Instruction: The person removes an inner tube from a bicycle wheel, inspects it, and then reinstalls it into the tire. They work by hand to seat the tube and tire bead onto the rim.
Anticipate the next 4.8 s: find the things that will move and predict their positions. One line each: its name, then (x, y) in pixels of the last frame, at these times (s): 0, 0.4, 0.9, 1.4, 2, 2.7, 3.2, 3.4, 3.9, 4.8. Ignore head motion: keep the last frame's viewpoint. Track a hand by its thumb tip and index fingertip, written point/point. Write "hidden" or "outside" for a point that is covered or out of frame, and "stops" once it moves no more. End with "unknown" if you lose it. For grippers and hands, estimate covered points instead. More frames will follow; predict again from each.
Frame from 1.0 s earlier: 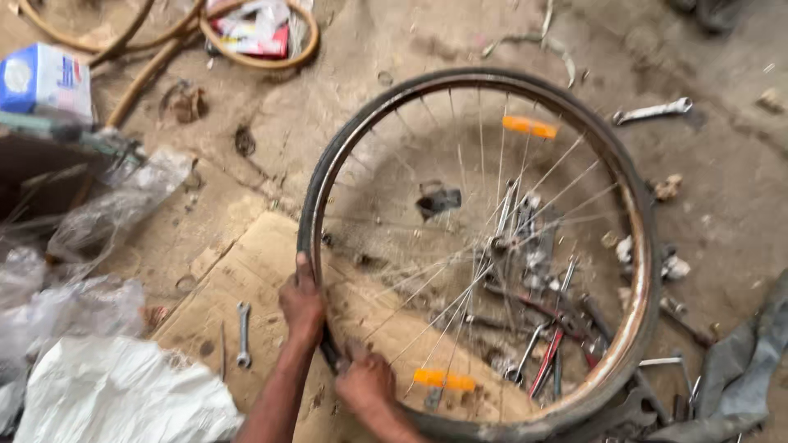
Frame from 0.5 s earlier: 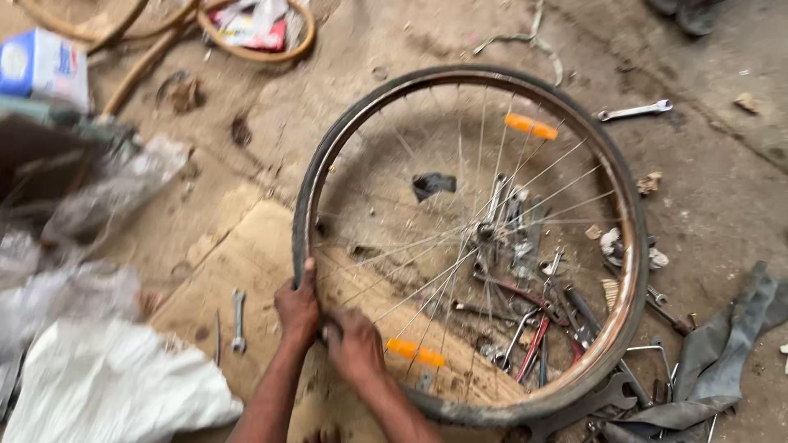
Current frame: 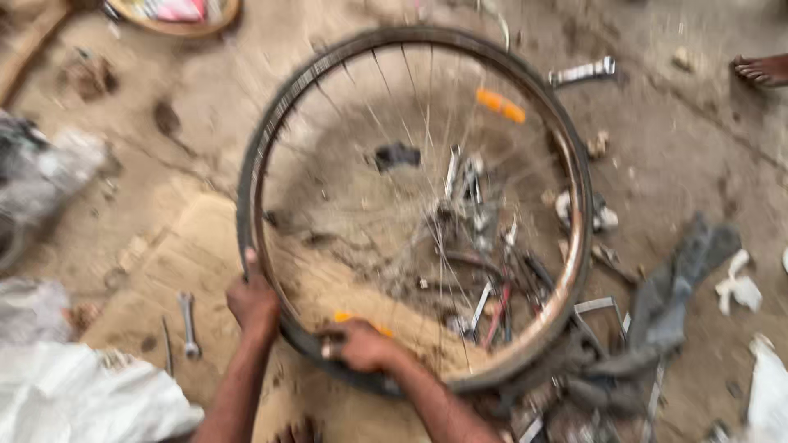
bicycle wheel with black tire and orange reflectors: (416, 212) (429, 216) (428, 218) (430, 217) (430, 217) (433, 217) (435, 223) (436, 223) (434, 222) (417, 215)
left hand: (253, 231)/(268, 274) (245, 231)/(273, 273) (242, 217)/(270, 263) (273, 233)/(262, 246) (244, 222)/(274, 264) (261, 218)/(256, 243) (287, 254)/(276, 275) (320, 293)/(300, 299) (321, 291)/(316, 290) (329, 286)/(313, 298)
right hand: (319, 354)/(308, 334) (293, 320)/(301, 316) (279, 326)/(295, 313) (319, 319)/(316, 306) (296, 325)/(300, 315) (305, 319)/(305, 296) (326, 346)/(315, 326) (343, 328)/(335, 313) (369, 336)/(364, 327) unknown

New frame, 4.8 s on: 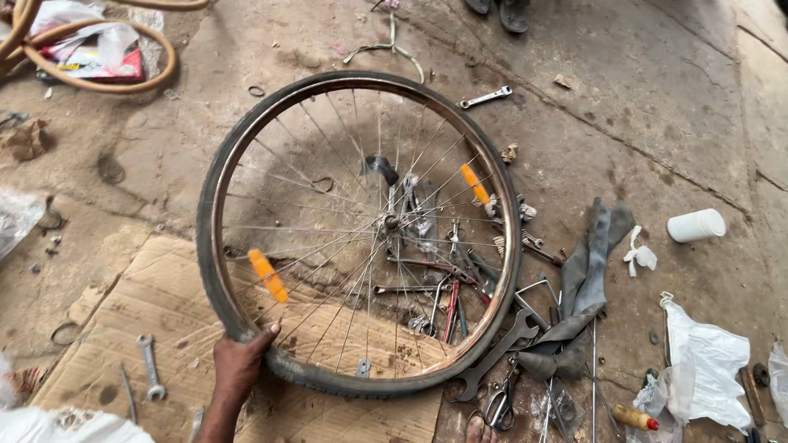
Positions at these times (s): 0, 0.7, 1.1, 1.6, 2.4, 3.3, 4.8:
bicycle wheel with black tire and orange reflectors: (362, 233) (370, 224) (364, 227) (369, 233) (360, 217) (353, 216) (334, 215)
left hand: (288, 309)/(274, 324) (286, 309)/(269, 315) (255, 317)/(275, 329) (260, 331)/(297, 339) (294, 296)/(282, 307) (285, 272)/(262, 276) (180, 182)/(188, 230)

